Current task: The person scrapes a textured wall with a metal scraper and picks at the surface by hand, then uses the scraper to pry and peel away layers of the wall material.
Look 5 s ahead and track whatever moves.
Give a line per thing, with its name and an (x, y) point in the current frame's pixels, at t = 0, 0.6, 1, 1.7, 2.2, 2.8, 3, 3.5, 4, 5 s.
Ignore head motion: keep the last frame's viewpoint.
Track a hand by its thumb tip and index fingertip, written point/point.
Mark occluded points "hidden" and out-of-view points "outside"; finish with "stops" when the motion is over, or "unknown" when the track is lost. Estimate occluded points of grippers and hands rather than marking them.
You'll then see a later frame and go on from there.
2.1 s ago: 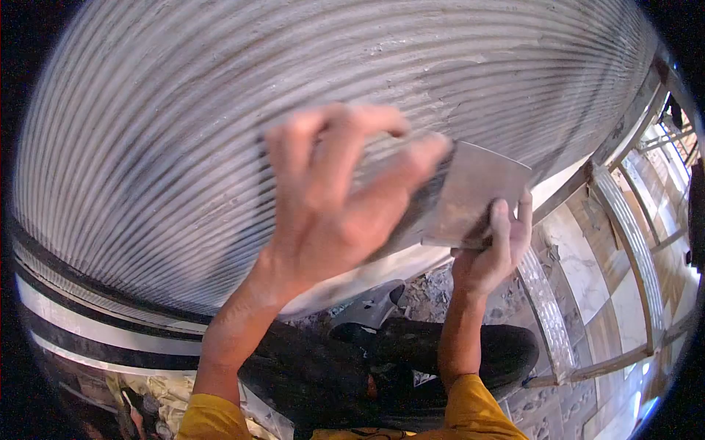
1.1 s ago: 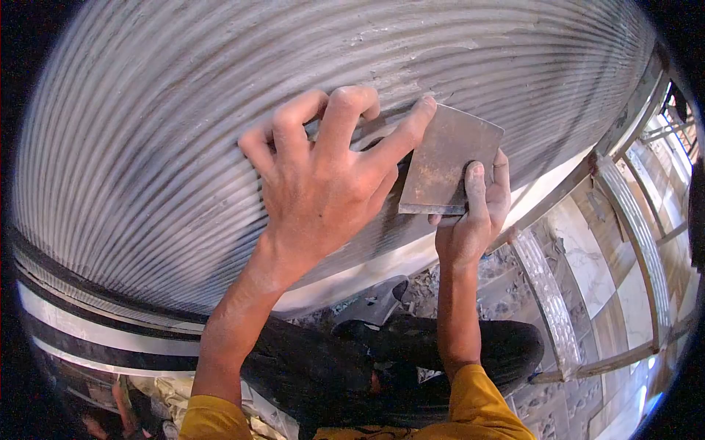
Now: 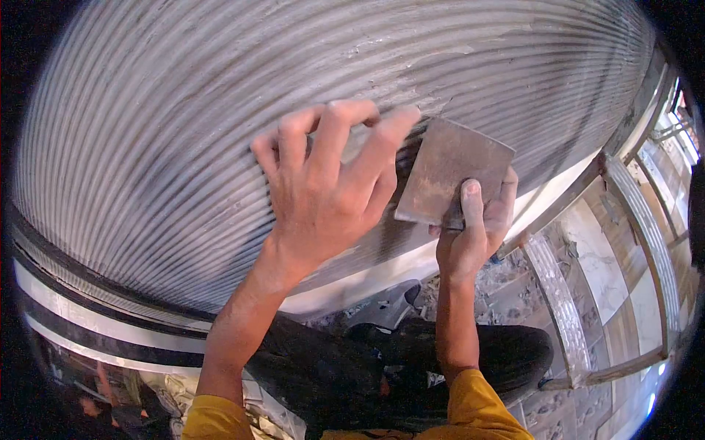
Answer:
rusty metal scraper blade: (453, 175) (466, 153) (462, 151) (440, 159) (415, 182) (454, 178) (442, 185) (443, 183) (448, 180) (447, 174)
left hand: (382, 156)/(408, 129) (314, 187)/(324, 158) (310, 190)/(321, 164) (318, 188)/(319, 158) (315, 190)/(325, 159) (385, 163)/(400, 136) (387, 164)/(402, 140) (385, 162)/(408, 135) (394, 173)/(406, 144) (395, 175)/(417, 149)
right hand: (471, 181)/(487, 159) (482, 158)/(501, 138) (473, 155)/(505, 125) (460, 165)/(482, 136) (435, 185)/(461, 144) (474, 184)/(481, 165) (462, 188)/(471, 166) (460, 190)/(470, 171) (465, 188)/(478, 169) (463, 175)/(472, 160)

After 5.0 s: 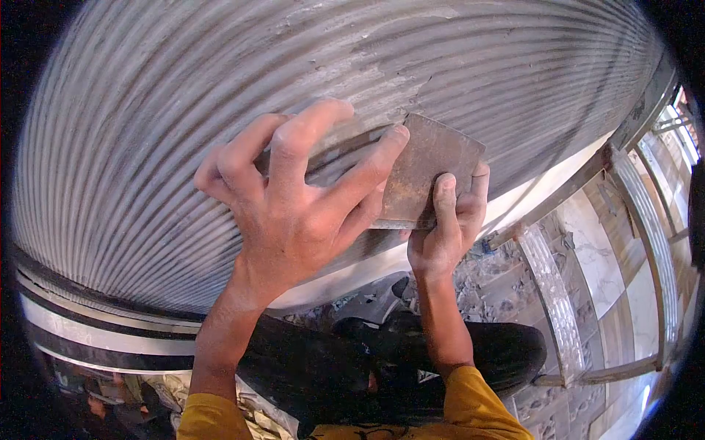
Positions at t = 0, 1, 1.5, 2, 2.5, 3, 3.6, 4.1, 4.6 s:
rusty metal scraper blade: (427, 172) (453, 179) (439, 173) (445, 177) (435, 175) (443, 174) (444, 174) (476, 193) (458, 171)
left hand: (362, 175)/(387, 143) (376, 180)/(420, 143) (370, 176)/(386, 132) (369, 179)/(388, 135) (364, 176)/(380, 127) (369, 179)/(391, 123) (357, 181)/(414, 118) (388, 198)/(442, 155) (350, 183)/(372, 137)
right hand: (448, 172)/(460, 152) (466, 185)/(486, 162) (459, 181)/(475, 163) (472, 182)/(492, 165) (455, 185)/(473, 163) (472, 177)/(482, 158) (462, 177)/(470, 159) (485, 221)/(510, 190) (477, 177)/(491, 165)

